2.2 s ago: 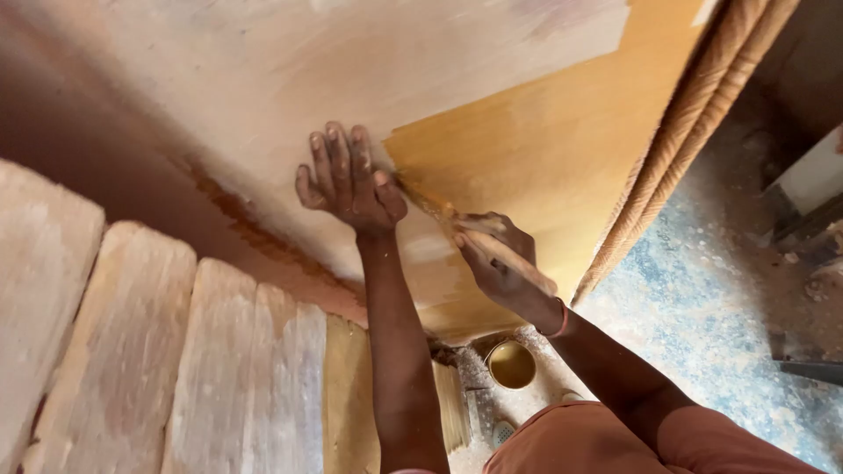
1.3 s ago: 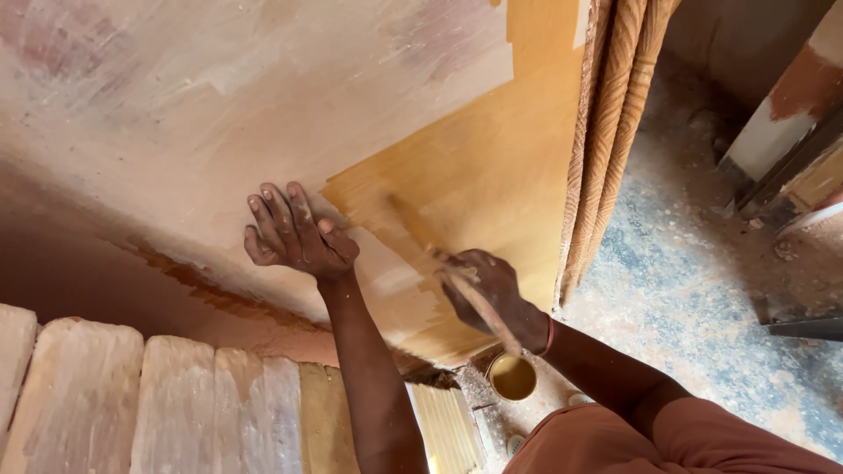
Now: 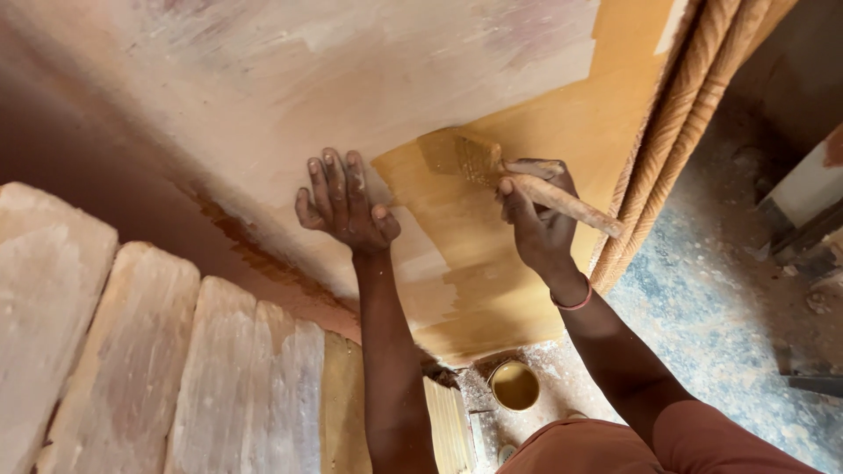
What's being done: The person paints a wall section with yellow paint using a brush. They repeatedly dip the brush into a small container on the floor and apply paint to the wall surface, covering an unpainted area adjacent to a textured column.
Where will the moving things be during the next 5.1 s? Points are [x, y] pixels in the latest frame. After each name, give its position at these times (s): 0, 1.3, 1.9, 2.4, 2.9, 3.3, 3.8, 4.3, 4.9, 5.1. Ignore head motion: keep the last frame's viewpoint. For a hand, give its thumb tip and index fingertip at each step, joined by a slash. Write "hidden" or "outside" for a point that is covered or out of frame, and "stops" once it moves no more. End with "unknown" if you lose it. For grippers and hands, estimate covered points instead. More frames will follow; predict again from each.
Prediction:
wide paintbrush with wooden handle: [511, 179] [682, 153] [503, 205] [594, 156] [591, 159] [484, 233] [653, 137] [722, 122] [690, 128] [587, 154]
right hand: [508, 182]/[516, 168] [656, 154]/[658, 145] [496, 218]/[499, 205] [580, 153]/[576, 162] [583, 169]/[575, 150] [487, 250]/[472, 227] [656, 127]/[638, 138] [712, 120]/[698, 118] [677, 139]/[663, 140] [570, 179]/[574, 153]

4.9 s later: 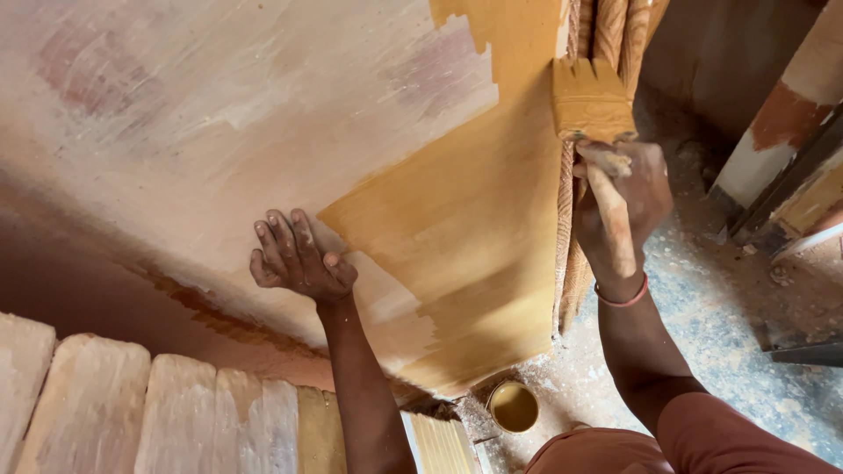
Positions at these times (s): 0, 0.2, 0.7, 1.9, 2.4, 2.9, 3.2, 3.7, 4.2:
wide paintbrush with wooden handle: [597, 149] [515, 181] [590, 182] [436, 233] [576, 169] [602, 211] [615, 310] [657, 359] [575, 400]
left hand: [323, 253]/[295, 209] [323, 254]/[294, 210] [323, 252]/[295, 208] [325, 254]/[292, 210] [323, 254]/[296, 209] [323, 250]/[294, 208] [364, 285]/[331, 254] [466, 461]/[462, 454] outside
right hand: [588, 159]/[577, 161] [506, 206]/[503, 183] [635, 199]/[577, 180] [425, 252]/[430, 221] [571, 167]/[561, 167] [606, 210]/[594, 219] [616, 315]/[610, 310] [653, 362]/[648, 348] [582, 387]/[570, 390]

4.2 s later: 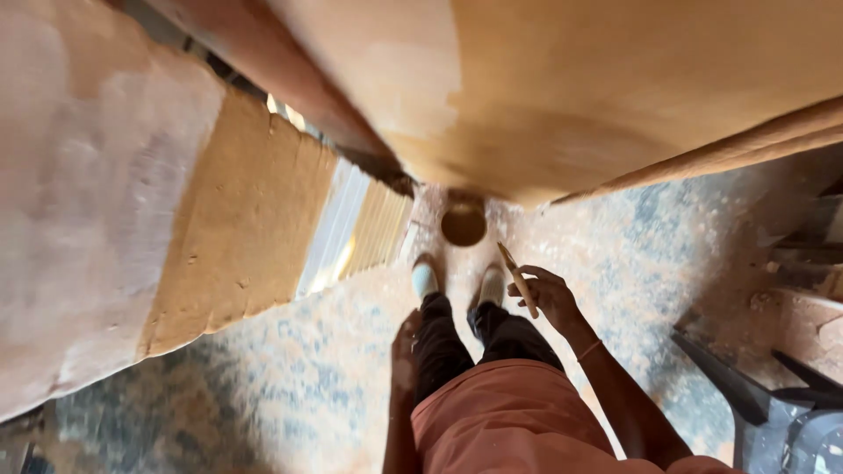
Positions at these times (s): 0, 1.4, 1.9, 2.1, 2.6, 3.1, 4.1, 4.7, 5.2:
wide paintbrush with wooden handle: [516, 278] [466, 240] [466, 256] [468, 252] [478, 267] [487, 284] [540, 218] [417, 122] [410, 39]
left hand: [406, 326]/[414, 312] [457, 360]/[467, 359] [450, 360]/[460, 358] [448, 360]/[459, 360] [443, 368]/[452, 365] [455, 337]/[466, 335] [537, 316]/[527, 335] [401, 255]/[420, 274] [311, 198]/[327, 119]
right hand: [532, 276]/[519, 267] [476, 240]/[478, 227] [466, 282]/[469, 259] [475, 272]/[478, 266] [481, 292]/[472, 290] [459, 344]/[459, 315] [518, 250]/[547, 245] [426, 181]/[393, 161] [443, 138]/[379, 93]

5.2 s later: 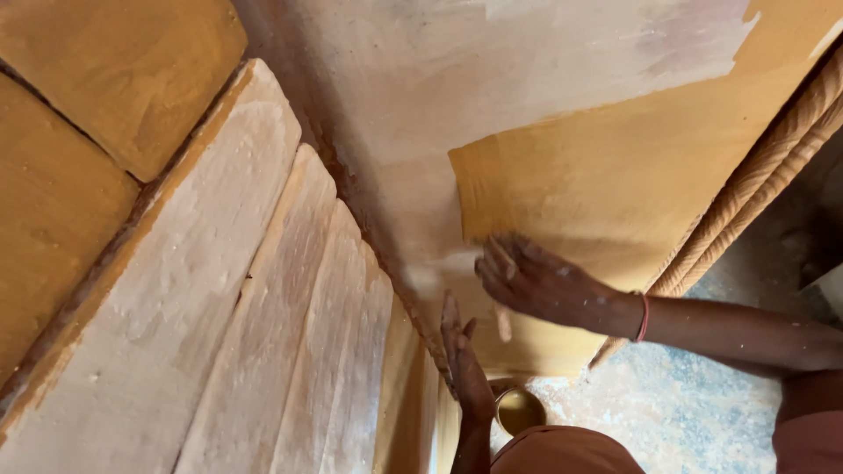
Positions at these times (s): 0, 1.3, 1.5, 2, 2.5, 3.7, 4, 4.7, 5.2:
wide paintbrush with wooden handle: [491, 240] [497, 239] [503, 282] [510, 288] [514, 232] [486, 289] [486, 273] [465, 232] [500, 217]
left hand: [459, 338]/[449, 295] [418, 295]/[404, 262] [439, 294]/[433, 260] [455, 298]/[450, 267] [455, 307]/[454, 275] [438, 321]/[441, 290] [442, 323]/[448, 291] [436, 328]/[443, 296] [438, 331]/[449, 300]
right hand: [522, 281]/[483, 267] [520, 282]/[492, 273] [533, 307]/[495, 293] [533, 325]/[501, 303] [521, 260]/[506, 244] [506, 314]/[477, 303] [508, 301]/[482, 287] [474, 271]/[457, 254] [512, 265]/[496, 248]

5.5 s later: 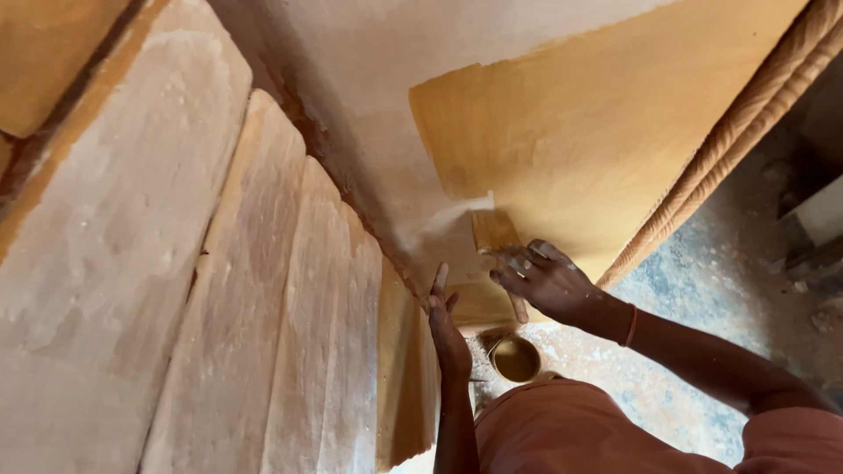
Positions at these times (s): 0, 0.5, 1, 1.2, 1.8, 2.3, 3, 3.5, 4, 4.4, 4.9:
wide paintbrush with wooden handle: [502, 257] [506, 212] [500, 264] [496, 261] [492, 268] [483, 240] [461, 240] [489, 271] [498, 259] [486, 255] [485, 283]
left hand: [430, 298]/[442, 267] [438, 299]/[455, 268] [513, 320]/[518, 335] [516, 321]/[516, 336] [500, 315]/[504, 336] [437, 301]/[460, 299] [430, 301]/[438, 283] [426, 315]/[431, 295] [432, 316]/[439, 294] [448, 316]/[443, 287] [439, 316]/[433, 287]
right hand: [523, 284]/[495, 270] [515, 260]/[498, 242] [509, 310]/[495, 285] [503, 308]/[490, 280] [494, 266]/[479, 286] [484, 254]/[475, 265] [463, 248]/[451, 261] [486, 264]/[478, 288] [499, 261]/[488, 277] [489, 258]/[474, 268] [484, 273]/[475, 289]

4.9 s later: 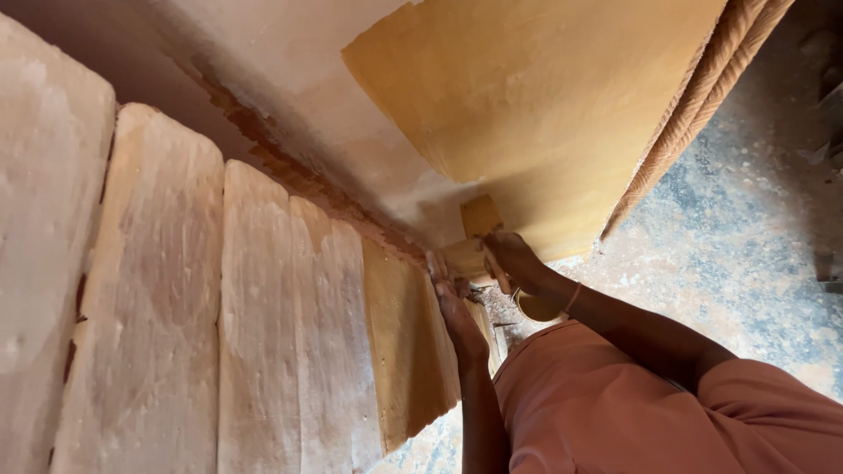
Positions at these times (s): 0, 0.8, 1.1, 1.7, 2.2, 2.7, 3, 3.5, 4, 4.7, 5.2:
wide paintbrush with wooden handle: [487, 238] [487, 220] [489, 216] [479, 205] [512, 223] [508, 179] [493, 139] [532, 221] [491, 199] [471, 196] [461, 179]
right hand: [484, 229]/[478, 247] [488, 219]/[474, 228] [490, 218]/[479, 234] [483, 202]/[471, 223] [515, 218]/[507, 237] [507, 177]/[493, 200] [502, 161]/[485, 172] [529, 225]/[526, 246] [498, 199]/[483, 218] [475, 198]/[468, 217] [466, 195]/[461, 208]

